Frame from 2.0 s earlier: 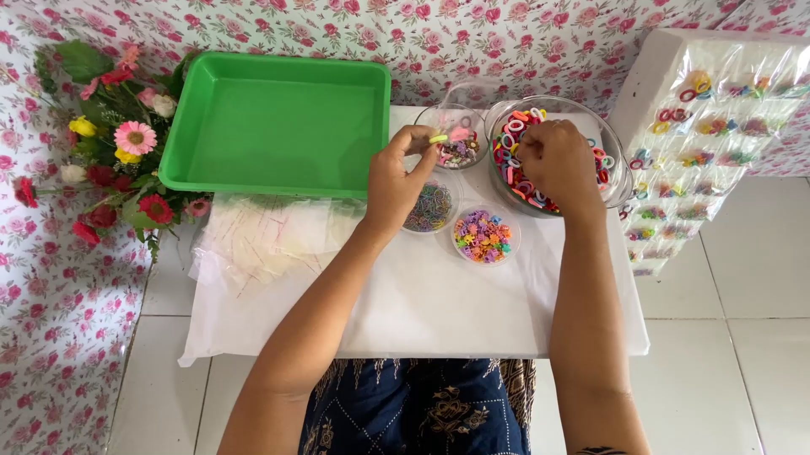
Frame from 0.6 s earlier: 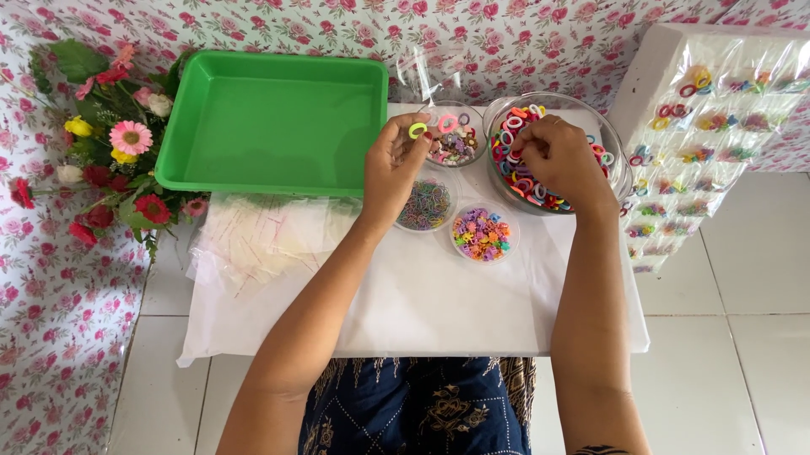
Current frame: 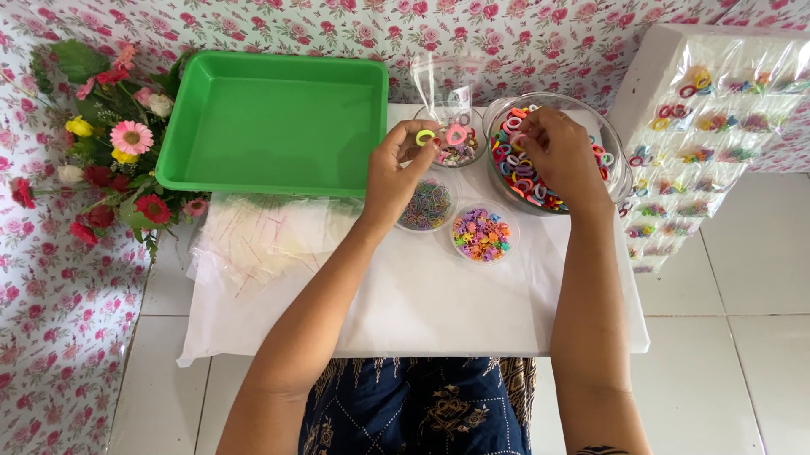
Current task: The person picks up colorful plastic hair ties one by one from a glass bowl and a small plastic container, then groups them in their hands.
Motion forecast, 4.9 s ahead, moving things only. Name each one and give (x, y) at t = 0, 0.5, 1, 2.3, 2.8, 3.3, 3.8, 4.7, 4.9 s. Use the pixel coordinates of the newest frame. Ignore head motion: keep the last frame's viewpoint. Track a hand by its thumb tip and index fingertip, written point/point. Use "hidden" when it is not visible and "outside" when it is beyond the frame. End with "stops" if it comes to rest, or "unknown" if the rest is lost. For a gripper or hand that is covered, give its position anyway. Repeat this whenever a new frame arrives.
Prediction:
clear plastic bag of hair ties: (444, 123) (450, 126) (457, 134) (460, 132) (443, 125) (446, 127) (446, 131) (454, 137) (447, 131)
pink hair tie: hidden hidden (544, 104) (463, 135) hidden hidden hidden hidden hidden
orange hair tie: hidden hidden hidden (517, 113) (517, 113) (515, 112) (537, 81) (456, 143) (450, 137)
left hand: (436, 144)/(437, 125) (442, 149)/(441, 130) (449, 155)/(448, 134) (451, 158)/(451, 133) (438, 148)/(434, 134) (443, 147)/(441, 125) (446, 155)/(445, 136) stops
right hand: (528, 138)/(522, 130) (543, 126)/(531, 130) (555, 105)/(535, 116) (550, 130)/(525, 118) (539, 126)/(526, 112) (515, 130)/(513, 121) (551, 105)/(533, 90) (514, 134)/(499, 117) (553, 107)/(532, 94)

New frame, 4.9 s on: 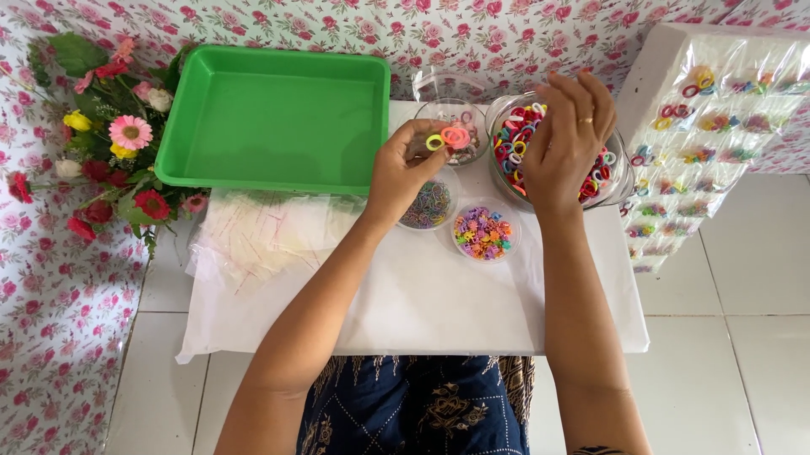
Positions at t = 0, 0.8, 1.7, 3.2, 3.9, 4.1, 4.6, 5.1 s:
pink hair tie: hidden hidden (533, 86) (446, 128) hidden hidden hidden hidden
right hand: (556, 104)/(536, 91) (524, 136)/(509, 128) (543, 116)/(528, 91) (554, 122)/(534, 117) (587, 136)/(588, 138) (562, 137)/(577, 140) (584, 117)/(574, 105) (575, 123)/(566, 114)

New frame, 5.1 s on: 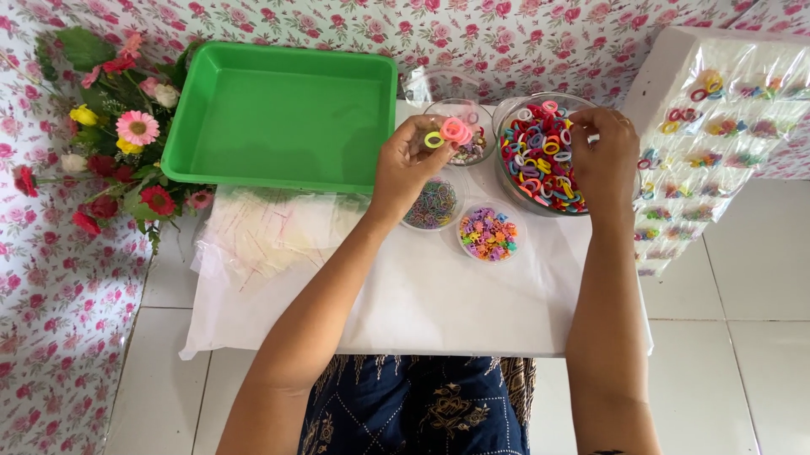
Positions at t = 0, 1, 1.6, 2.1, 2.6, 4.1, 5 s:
clear plastic bag of hair ties: (449, 123) (460, 132) (466, 138) (472, 145) (470, 153) (475, 139) (475, 140)
orange hair tie: hidden hidden (557, 121) (503, 131) (476, 143) hidden hidden
pink hair tie: (551, 107) (551, 107) (551, 107) (551, 107) (551, 107) (553, 102) (581, 86)
left hand: (456, 146)/(447, 126) (465, 155)/(460, 130) (467, 161)/(462, 140) (472, 167)/(468, 147) (477, 171)/(471, 146) (474, 164)/(469, 143) (475, 168)/(469, 150)
right hand: (583, 125)/(575, 116) (562, 134)/(560, 126) (576, 121)/(562, 123) (511, 160)/(501, 142) (486, 166)/(480, 153) (523, 126)/(549, 105) (583, 107)/(577, 93)

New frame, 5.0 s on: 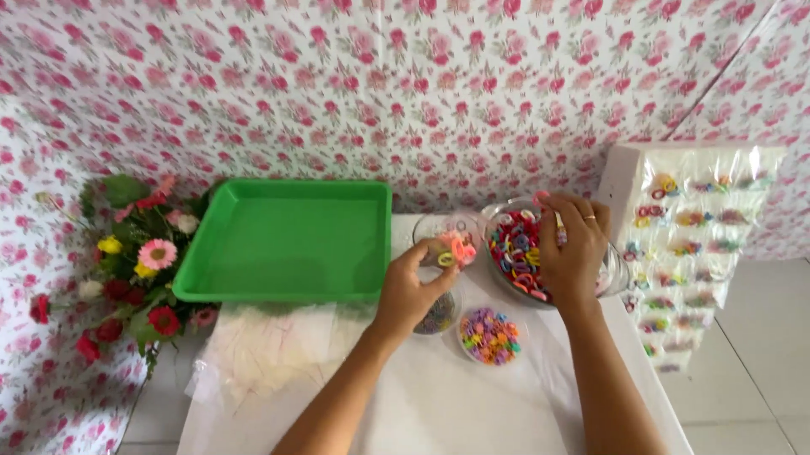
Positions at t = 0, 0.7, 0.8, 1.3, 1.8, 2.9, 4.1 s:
orange hair tie: hidden hidden hidden hidden hidden (464, 240) (447, 246)
left hand: (460, 271)/(453, 255) (454, 267)/(449, 250) (452, 267)/(447, 250) (452, 264)/(445, 242) (451, 264)/(442, 242) (458, 270)/(453, 251) (455, 267)/(449, 241)
right hand: (547, 212)/(540, 202) (513, 251)/(487, 242) (548, 237)/(517, 229) (523, 266)/(527, 261) (521, 264)/(519, 257) (467, 277)/(466, 245) (483, 248)/(476, 245)

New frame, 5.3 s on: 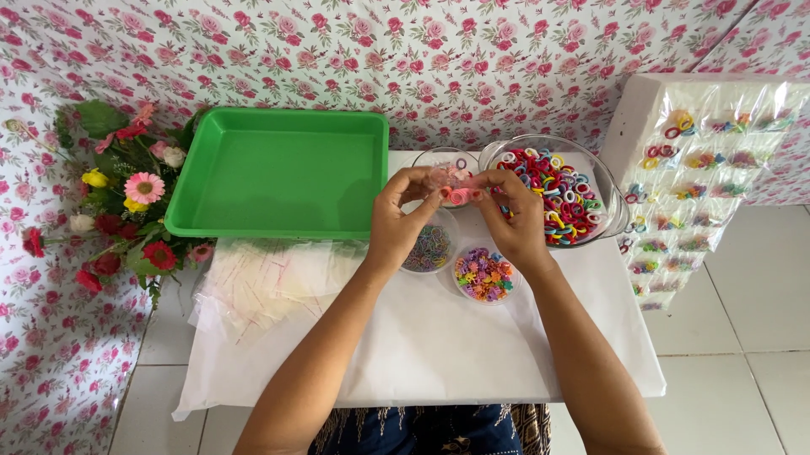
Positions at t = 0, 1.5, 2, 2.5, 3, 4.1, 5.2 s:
orange hair tie: hidden hidden (514, 221) (519, 155) (444, 191) hidden hidden
pink hair tie: hidden hidden hidden hidden hidden (528, 233) (528, 167)
left hand: (443, 192)/(440, 177) (443, 197)/(443, 171) (447, 196)/(446, 170) (457, 210)/(454, 180) (458, 214)/(461, 185) (452, 207)/(447, 175) (457, 211)/(454, 181)
right hand: (479, 188)/(472, 180) (515, 220)/(516, 217) (516, 222)/(510, 215) (528, 175)/(511, 165) (490, 202)/(484, 175) (518, 216)/(533, 225) (545, 165)/(532, 170)

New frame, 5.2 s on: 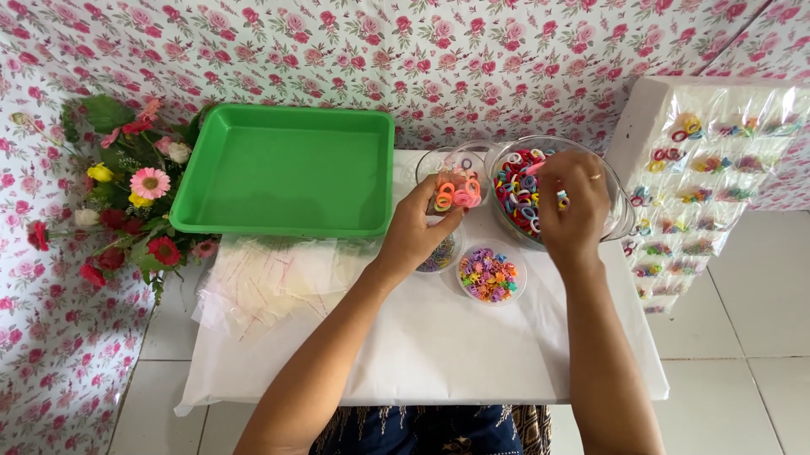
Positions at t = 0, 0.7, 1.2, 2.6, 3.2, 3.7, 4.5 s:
pink hair tie: (534, 168) (483, 177) hidden hidden hidden hidden hidden
right hand: (551, 166)/(538, 171) (483, 209)/(484, 182) (521, 204)/(518, 179) (560, 178)/(577, 179) (559, 198)/(576, 179) (580, 170)/(574, 159) (535, 180)/(530, 171)

